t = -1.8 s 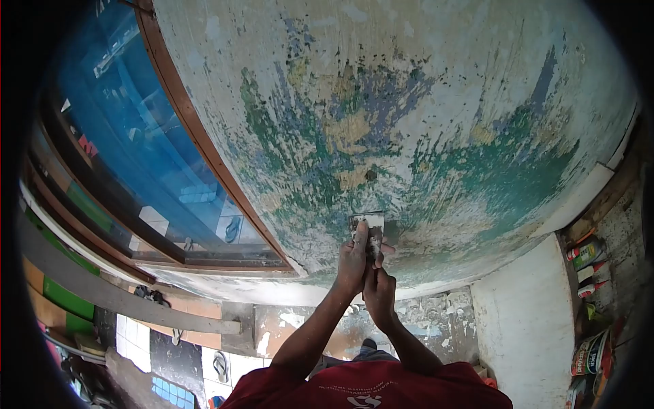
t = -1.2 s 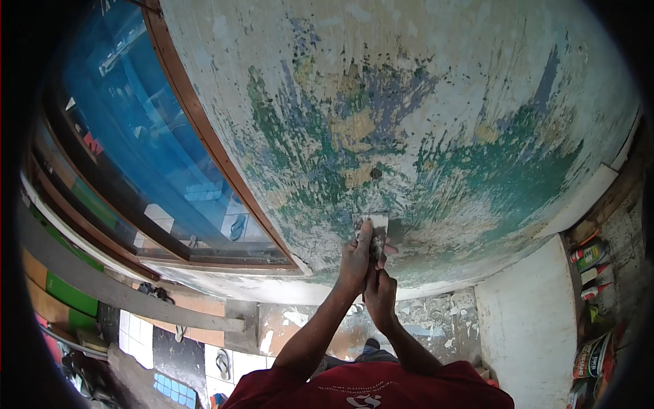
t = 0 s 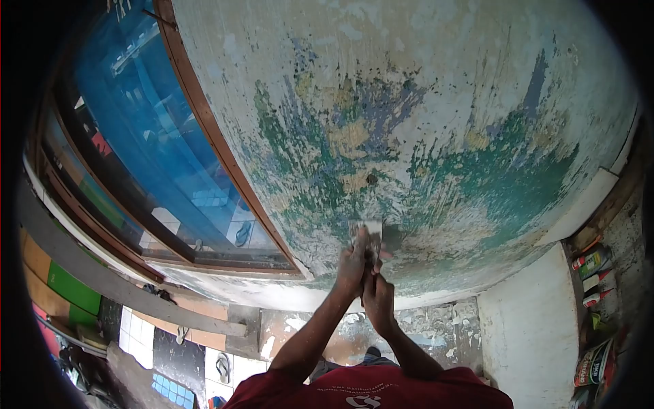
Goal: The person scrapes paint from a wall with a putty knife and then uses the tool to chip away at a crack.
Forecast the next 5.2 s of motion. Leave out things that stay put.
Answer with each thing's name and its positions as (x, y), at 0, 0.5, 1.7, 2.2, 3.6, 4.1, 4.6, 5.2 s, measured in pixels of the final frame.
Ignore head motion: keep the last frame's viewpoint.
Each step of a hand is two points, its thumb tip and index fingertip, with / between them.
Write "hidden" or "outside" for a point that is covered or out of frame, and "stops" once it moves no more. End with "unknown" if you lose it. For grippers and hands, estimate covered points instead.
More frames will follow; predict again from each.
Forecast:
metal putty knife: (372, 256) (370, 249) (368, 234) (370, 252) (386, 264) (373, 245) stops
left hand: (362, 231)/(381, 245) (360, 222)/(379, 237) (361, 203)/(381, 227) (362, 225)/(380, 246) (338, 230)/(359, 234) (320, 235)/(316, 218) (330, 232)/(322, 214) (336, 236)/(326, 216)
right hand: (366, 276)/(366, 280) (366, 267)/(361, 281) (357, 260)/(350, 262) (361, 276)/(358, 278) (370, 269)/(379, 269) (366, 254)/(377, 256) (367, 256)/(376, 257) (365, 259)/(370, 261)

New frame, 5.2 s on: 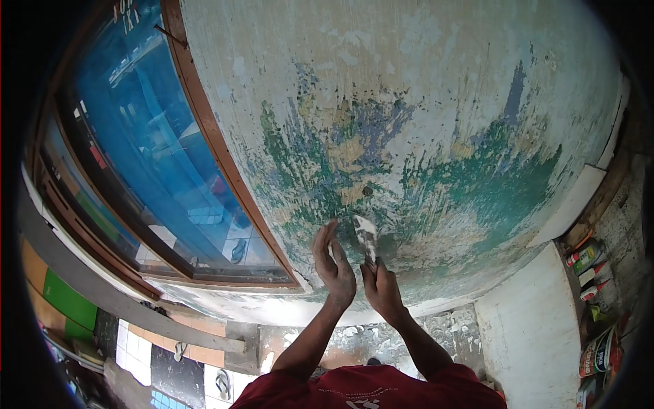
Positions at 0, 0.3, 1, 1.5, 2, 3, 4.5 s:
metal putty knife: (370, 251) (368, 247) (370, 252) (369, 256) (368, 246) (377, 272) (385, 261)
left hand: (336, 244)/(326, 227) (364, 230)/(378, 245) (367, 230)/(377, 252) (363, 237)/(374, 252) (364, 225)/(375, 243) (372, 255)/(380, 271) (381, 242)/(390, 257)
right hand: (363, 267)/(368, 268) (367, 258)/(360, 277) (366, 262)/(356, 285) (366, 264)/(355, 283) (365, 256)/(357, 281) (373, 279)/(365, 298) (375, 271)/(365, 286)

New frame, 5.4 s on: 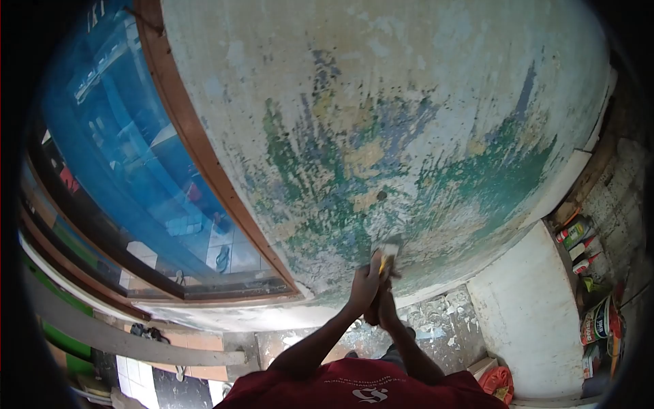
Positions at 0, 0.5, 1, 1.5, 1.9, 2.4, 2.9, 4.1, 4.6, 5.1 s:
metal putty knife: (383, 273) (397, 263) (392, 280) (385, 267) (391, 263) (385, 278) (392, 268) (419, 247) (424, 249) (427, 251)
left hand: (378, 253)/(392, 270) (390, 240)/(405, 258) (384, 252)/(402, 264) (378, 240)/(396, 259) (383, 236)/(401, 251) (378, 255)/(396, 271) (383, 241)/(399, 259) (419, 214)/(430, 227) (425, 213)/(434, 226) (424, 212)/(440, 233)
right hand: (388, 279)/(367, 284) (396, 270)/(385, 293) (390, 282)/(386, 307) (385, 271)/(376, 297) (390, 271)/(373, 286) (383, 281)/(374, 281) (391, 272)/(376, 297) (419, 250)/(408, 274) (424, 250)/(409, 275) (426, 252)/(412, 276)

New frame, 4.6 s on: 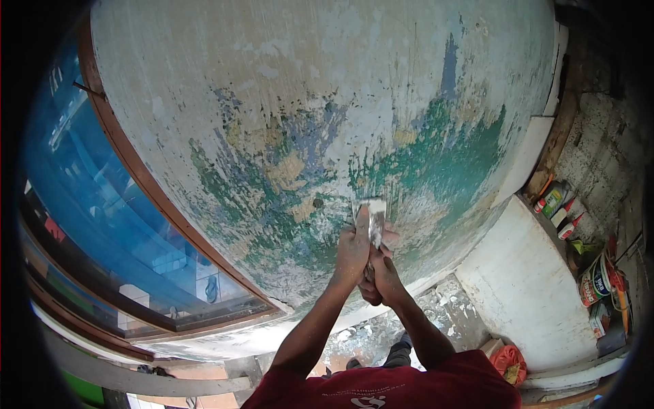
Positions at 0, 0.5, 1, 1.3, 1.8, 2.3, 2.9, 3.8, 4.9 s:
metal putty knife: (374, 246) (376, 248) (372, 232) (371, 240) (370, 246) (375, 248) (374, 246) (374, 234) (386, 225)
left hand: (365, 211)/(382, 223) (363, 211)/(387, 228) (357, 196)/(381, 210) (356, 207)/(378, 222) (359, 211)/(378, 224) (362, 214)/(384, 227) (363, 211)/(383, 227) (364, 197)/(384, 215) (373, 170)/(397, 187)
right hand: (374, 248)/(364, 274) (376, 249)/(367, 275) (371, 236)/(363, 258) (369, 244)/(362, 267) (370, 243)/(363, 270) (375, 251)/(363, 265) (373, 249)/(365, 267) (371, 239)/(363, 253) (386, 221)/(375, 256)

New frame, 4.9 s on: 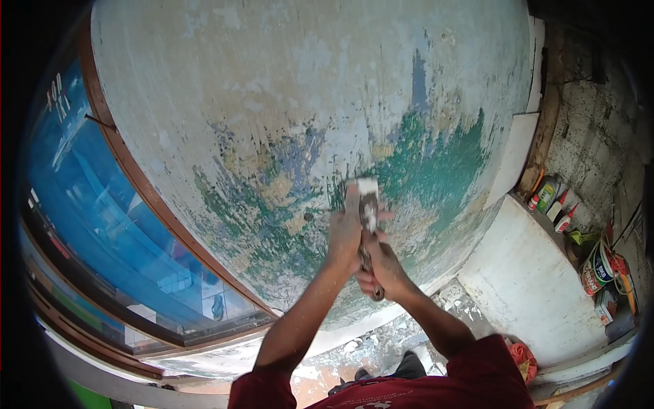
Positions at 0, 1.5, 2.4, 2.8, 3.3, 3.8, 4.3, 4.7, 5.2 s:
metal putty knife: (369, 232) (381, 203) (377, 181) (378, 156) (383, 174) (382, 115) (389, 283) (387, 353) (351, 364)
left hand: (353, 183)/(377, 197) (350, 184)/(380, 197) (360, 137)/(385, 157) (362, 111)/(385, 134) (358, 121)/(385, 136) (360, 62)/(387, 89) (371, 252)/(386, 261) (375, 339)/(384, 337) (342, 351)/(350, 356)
right hand: (368, 228)/(361, 260) (395, 231)/(393, 213) (381, 180)/(371, 201) (381, 152)/(369, 172) (385, 165)/(377, 183) (386, 101)/(377, 127) (387, 269)/(390, 289) (388, 349)/(386, 357) (349, 366)/(352, 371)

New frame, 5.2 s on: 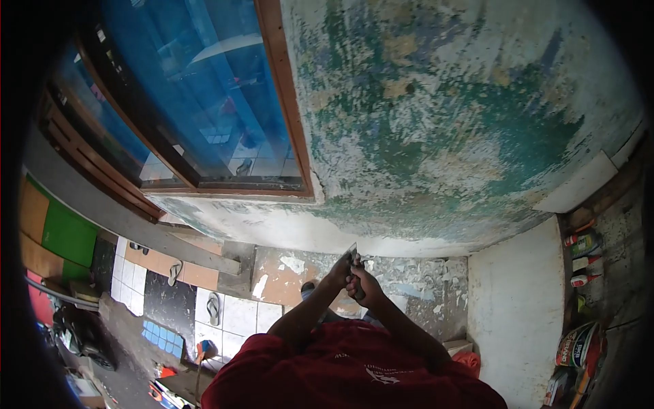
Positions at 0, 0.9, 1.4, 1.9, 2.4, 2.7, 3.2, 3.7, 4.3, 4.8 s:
metal putty knife: (354, 267) (289, 223) (290, 221) (295, 220) (297, 217) (299, 217) (298, 217) (301, 219) (303, 219) (307, 218)
left hand: (351, 251)/(355, 260) (292, 215)/(293, 221) (297, 213)/(294, 219) (300, 217)/(296, 222) (301, 213)/(297, 220) (304, 215)/(299, 219) (301, 214)/(298, 219) (305, 216)/(301, 222) stops
right hand: (353, 267)/(353, 273) (285, 224)/(285, 222) (287, 217)/(287, 217) (292, 217)/(288, 219) (293, 215)/(288, 218) (297, 214)/(291, 218) (297, 213)/(291, 218) (296, 220)/(292, 224) stops

